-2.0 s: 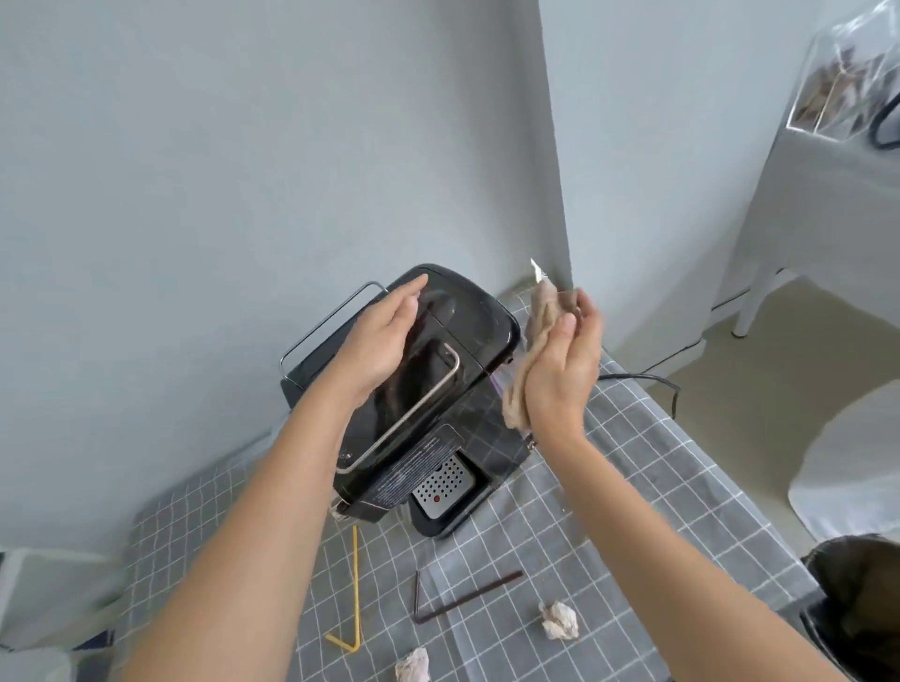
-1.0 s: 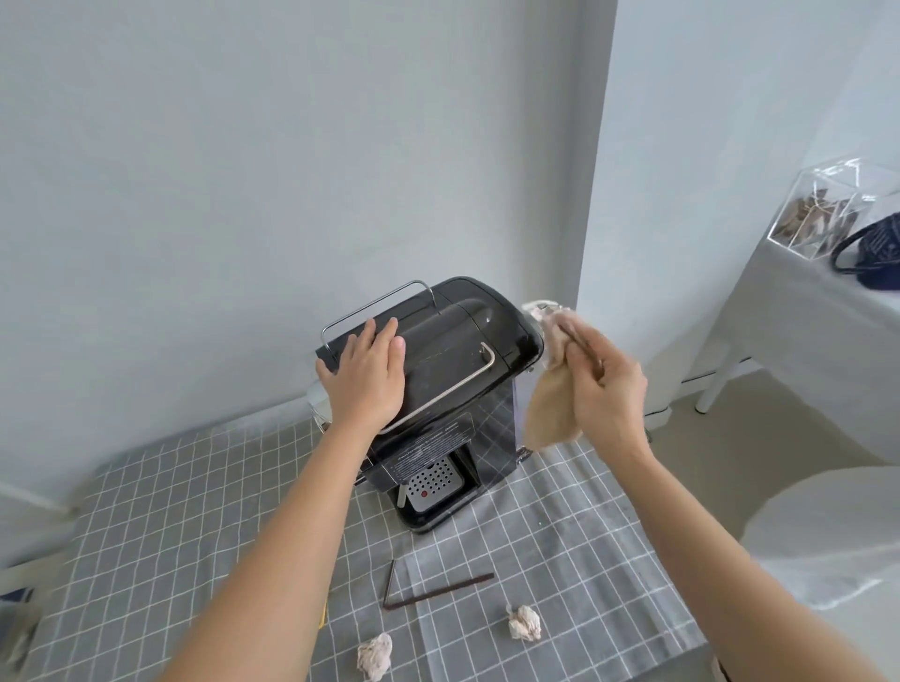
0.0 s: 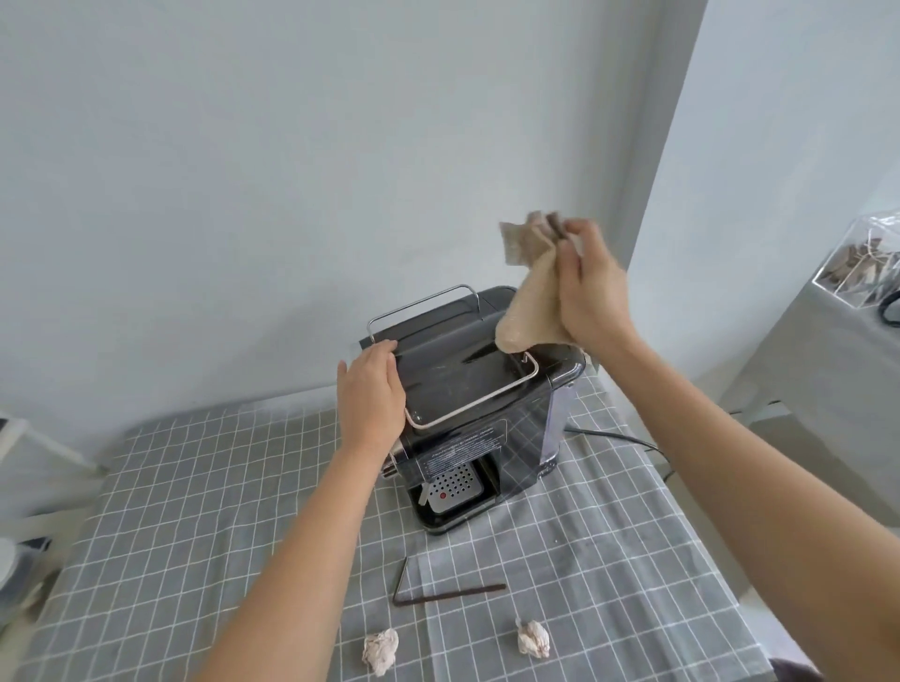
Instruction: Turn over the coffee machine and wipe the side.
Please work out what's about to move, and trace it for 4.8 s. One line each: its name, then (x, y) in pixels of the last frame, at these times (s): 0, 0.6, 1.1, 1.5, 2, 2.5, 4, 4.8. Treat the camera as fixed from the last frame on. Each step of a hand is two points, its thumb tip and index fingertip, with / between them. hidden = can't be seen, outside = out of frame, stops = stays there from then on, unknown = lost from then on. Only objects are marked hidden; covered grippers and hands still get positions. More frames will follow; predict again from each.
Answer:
beige cloth: (534, 288) (441, 363) (431, 373) (447, 369) (429, 367) (460, 368) (474, 330) (542, 322)
left hand: (385, 354)/(393, 344) (376, 364)/(369, 330) (372, 363)/(364, 329) (366, 368)/(355, 329) (362, 373)/(350, 331) (361, 372)/(351, 333) (391, 348)/(373, 327) (428, 345)/(401, 318)
right hand: (568, 242)/(556, 229) (426, 374)/(420, 315) (416, 392)/(407, 323) (450, 400)/(428, 321) (416, 380)/(399, 320) (468, 402)/(426, 318) (471, 329)/(465, 306) (551, 341)/(534, 321)

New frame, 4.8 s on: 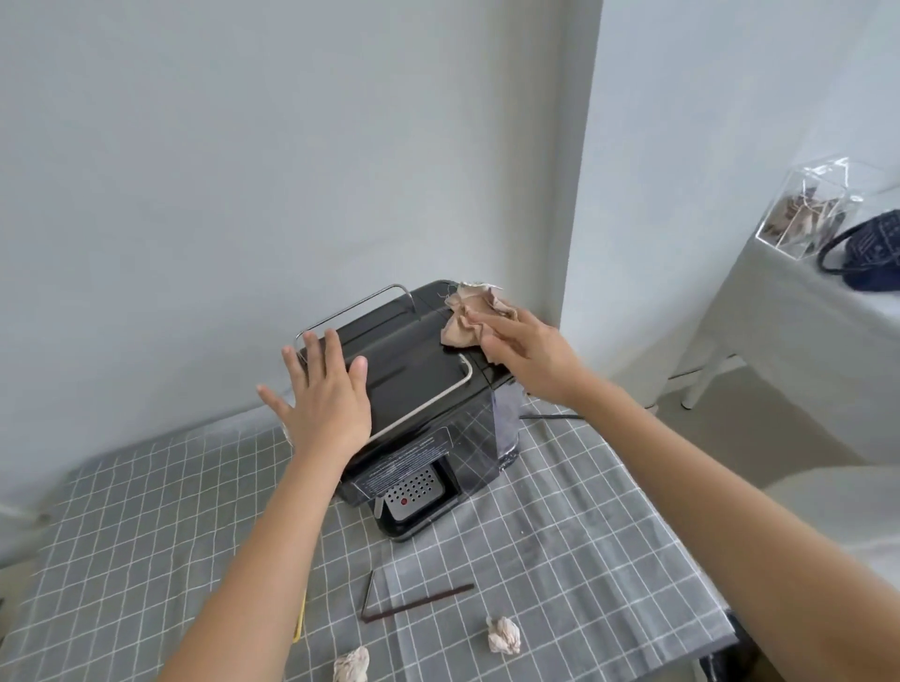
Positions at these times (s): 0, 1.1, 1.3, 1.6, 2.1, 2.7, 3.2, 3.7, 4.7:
beige cloth: (475, 318) (522, 364) (531, 418) (506, 401) (510, 428) (519, 425) (525, 447) (529, 460) (520, 475)
left hand: (357, 356)/(327, 328) (487, 324)/(479, 291) (488, 325)/(482, 293) (476, 316)/(481, 292) stops
right hand: (485, 338)/(468, 317) (534, 359)/(538, 328) (539, 417)/(541, 408) (503, 405)/(536, 388) (501, 418)/(521, 407) (523, 421)/(553, 395) (523, 425)/(532, 394) (523, 431)/(530, 422) (518, 437)/(532, 437)

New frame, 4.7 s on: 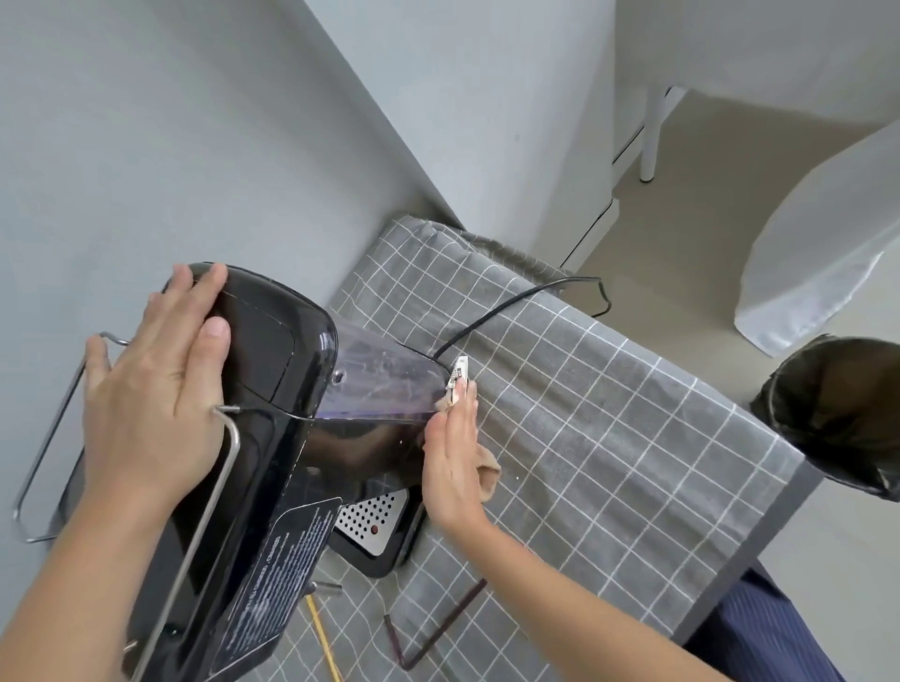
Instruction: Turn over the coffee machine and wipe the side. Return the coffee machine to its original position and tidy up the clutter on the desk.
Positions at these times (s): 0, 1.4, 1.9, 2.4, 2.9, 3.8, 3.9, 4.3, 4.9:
black coffee machine: (256, 471) (256, 471) (256, 471) (256, 471) (256, 471) (256, 471) (256, 471) (258, 470) (214, 446)
beige cloth: (471, 443) (483, 420) (447, 448) (468, 439) (461, 386) (558, 477) stops
left hand: (205, 318)/(217, 259) (205, 320)/(212, 264) (206, 320)/(212, 265) (203, 322)/(211, 266) (205, 322)/(208, 269) (13, 445)/(37, 401) outside/(7, 447) (39, 427)/(79, 418) outside
right hand: (438, 407)/(465, 377) (453, 376)/(479, 358) (463, 421)/(468, 386) (440, 439)/(436, 415) (421, 346)/(406, 325) (398, 514)/(409, 538) (267, 544)/(282, 578) (166, 523)/(183, 560) (121, 287)/(102, 328)

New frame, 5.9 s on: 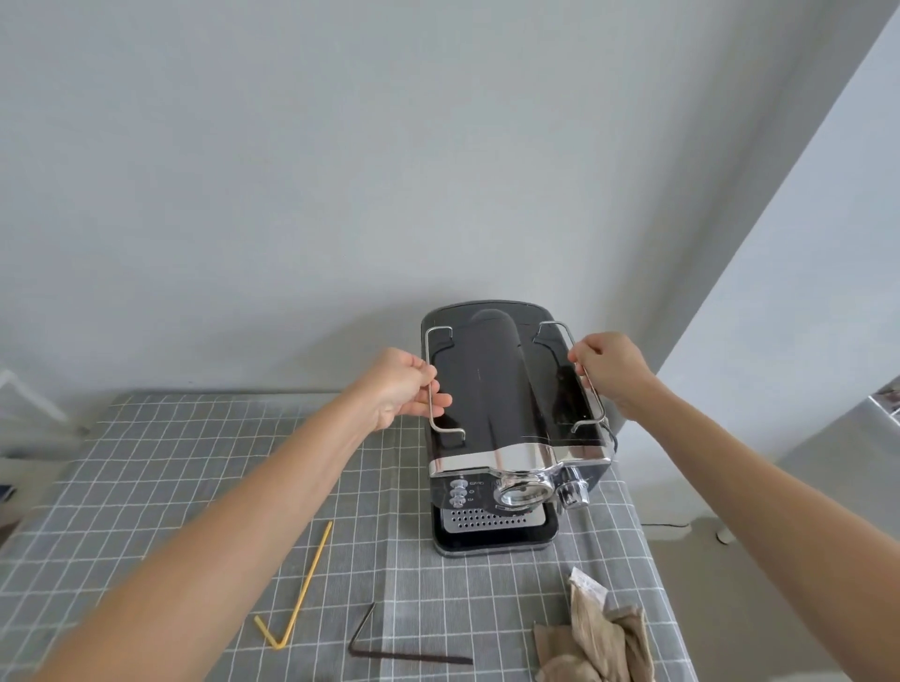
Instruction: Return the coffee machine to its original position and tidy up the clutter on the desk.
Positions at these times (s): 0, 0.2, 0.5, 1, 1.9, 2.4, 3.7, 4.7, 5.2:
yellow bent straw: (304, 591) (304, 591) (304, 591) (304, 591) (321, 577) (284, 578) outside outside outside
dark brown bent straw: (401, 655) (401, 655) (401, 655) (401, 655) (385, 650) (514, 642) outside hidden hidden
left hand: (431, 370)/(435, 375) (431, 373)/(434, 379) (431, 374)/(433, 377) (303, 476)/(301, 467) (296, 622)/(295, 628) (261, 640)/(266, 639) outside outside outside
right hand: (584, 353)/(570, 368) (585, 356)/(570, 370) (584, 357)/(572, 372) (495, 396)/(489, 374) (410, 649)/(408, 642) (494, 678)/(509, 681) outside outside outside

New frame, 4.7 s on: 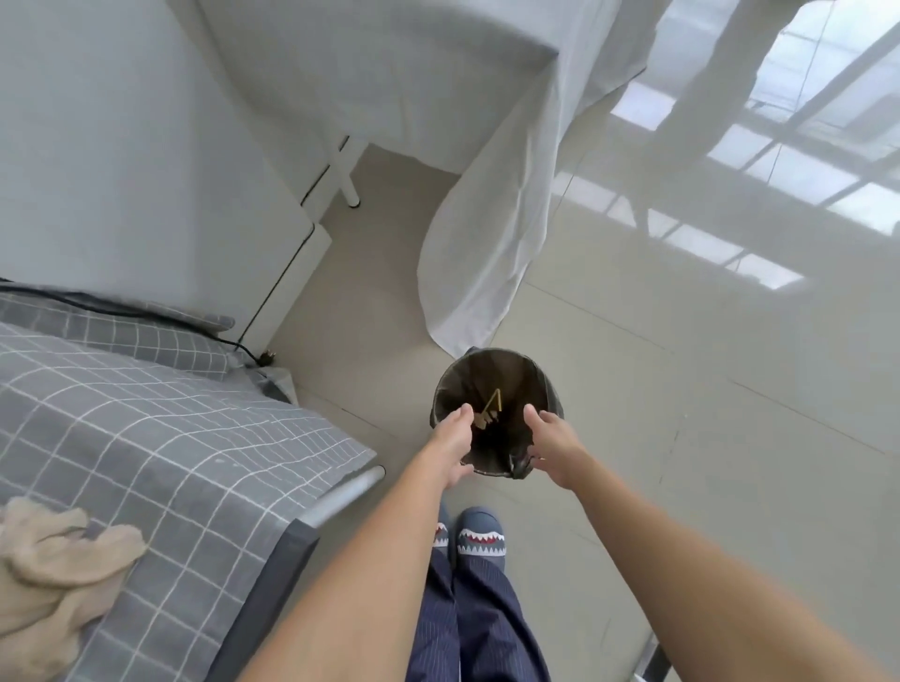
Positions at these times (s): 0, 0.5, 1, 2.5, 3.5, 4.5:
beige cloth: (56, 584) (56, 584) (46, 586) outside (69, 680) (215, 557)
left hand: (468, 406)/(462, 411) (270, 424)/(289, 406) outside outside outside outside/(101, 674)
right hand: (524, 406)/(535, 414) (407, 384)/(414, 394) outside outside (41, 678)/(77, 655) (199, 544)/(228, 516)

